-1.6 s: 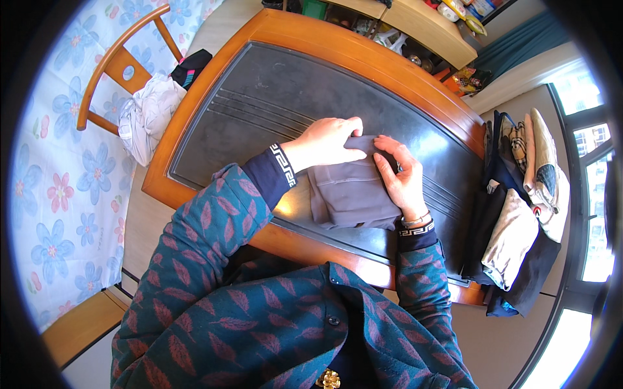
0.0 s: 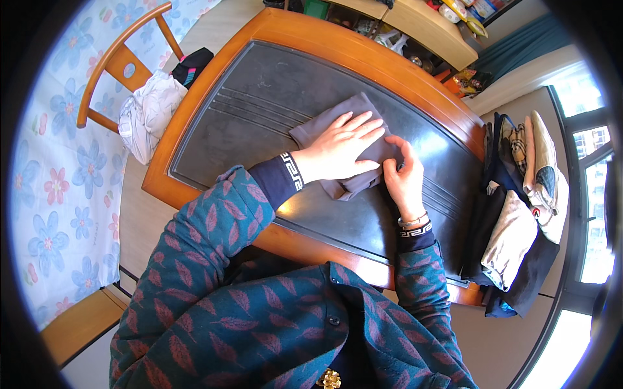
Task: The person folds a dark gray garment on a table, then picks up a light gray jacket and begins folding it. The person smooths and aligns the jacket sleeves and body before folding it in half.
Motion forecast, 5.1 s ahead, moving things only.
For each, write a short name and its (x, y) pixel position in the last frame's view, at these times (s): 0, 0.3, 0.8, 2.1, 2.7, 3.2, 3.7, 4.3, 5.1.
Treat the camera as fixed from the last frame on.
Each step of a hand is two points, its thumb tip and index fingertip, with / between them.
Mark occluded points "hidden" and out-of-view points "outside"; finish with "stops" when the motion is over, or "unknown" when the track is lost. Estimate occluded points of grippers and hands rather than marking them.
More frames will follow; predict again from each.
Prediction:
right hand: (394, 160)/(390, 141) (401, 162)/(392, 151) (401, 161)/(392, 159) (402, 159)/(393, 150) stops

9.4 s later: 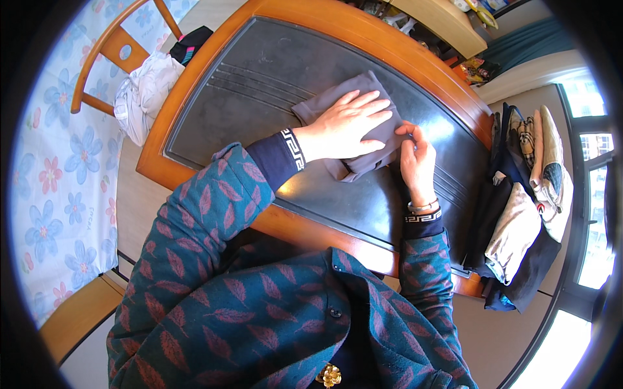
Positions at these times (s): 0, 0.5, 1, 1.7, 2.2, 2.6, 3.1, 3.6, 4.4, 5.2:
dark gray folded garment: (350, 126) (350, 126) (350, 126) (350, 127) (348, 128) (347, 129) (345, 133) (344, 143) (343, 169) (351, 166)
right hand: (409, 140)/(401, 131) (409, 141)/(400, 131) (409, 141)/(400, 131) (409, 142)/(400, 132) (407, 141)/(398, 131) (409, 139)/(398, 130) (392, 132)/(398, 119) (383, 138)/(389, 122) (378, 142)/(387, 119) (384, 139)/(377, 134)

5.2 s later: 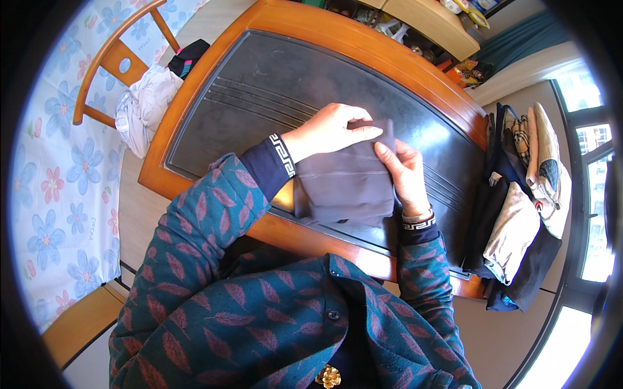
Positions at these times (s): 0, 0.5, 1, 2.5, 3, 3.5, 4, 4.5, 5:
dark gray folded garment: (346, 174) (363, 163) (375, 146) (380, 143) (379, 144) (379, 145) (380, 144) (374, 140) (375, 136)
left hand: (374, 133)/(366, 128) (369, 134)/(364, 125) (364, 105)/(369, 106) (365, 114)/(369, 94) (365, 116)/(367, 102) (366, 123)/(368, 110) (370, 124)/(374, 112) (360, 97)/(368, 97) (356, 99)/(354, 76)
right hand: (377, 147)/(370, 142) (398, 138)/(389, 138) (415, 133)/(405, 127) (422, 135)/(413, 129) unknown

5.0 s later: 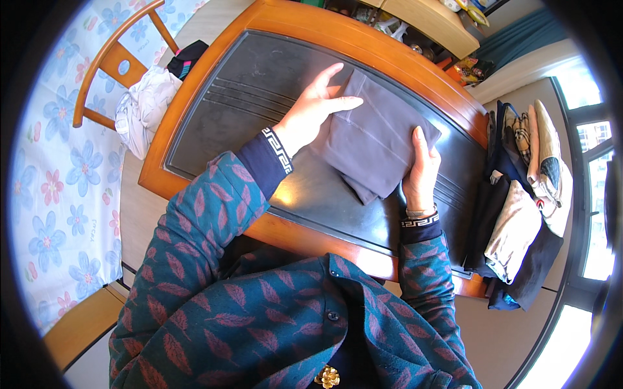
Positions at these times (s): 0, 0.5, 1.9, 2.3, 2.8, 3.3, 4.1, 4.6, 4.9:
dark gray folded garment: (375, 135) (370, 150) (370, 144) (392, 121) (398, 119) (405, 118) (413, 113) (381, 112) (381, 107)
left hand: (355, 98)/(353, 75) (367, 106)/(371, 110) (367, 121)/(370, 111) (371, 129)/(374, 122) (370, 126)/(374, 116) (355, 111)/(360, 113) (369, 107)/(373, 102) (356, 100)/(366, 93) (362, 110)/(371, 100)
right hand: (417, 131)/(408, 126) (413, 132)/(404, 133) (419, 131)/(409, 129) (413, 131)/(413, 122) (420, 131)/(422, 123) (426, 130)/(431, 124) (435, 131)/(441, 123) (392, 135)/(389, 128) (380, 138)/(377, 140)

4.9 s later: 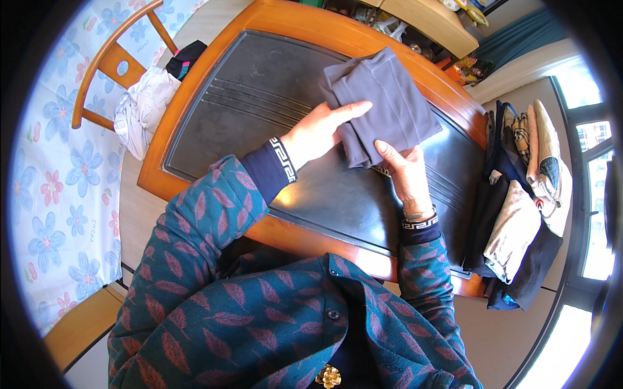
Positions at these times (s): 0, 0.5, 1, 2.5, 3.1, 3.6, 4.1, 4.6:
dark gray folded garment: (380, 107) (375, 127) (378, 135) (377, 137) (375, 124) (374, 121) (372, 114) (370, 113)
left hand: (361, 110)/(370, 100) (357, 136)/(379, 115) (358, 140)/(373, 135) (363, 119)/(376, 124) (346, 110)/(346, 72) (342, 102)/(343, 95) (337, 95)/(336, 92) (336, 95)/(334, 90)
right hand: (379, 139)/(376, 140) (366, 153)/(382, 133) (364, 155)/(377, 136) (359, 162)/(366, 140) (367, 159)/(359, 141) (371, 154)/(371, 135) (372, 150)/(383, 142) (368, 150)/(383, 141)

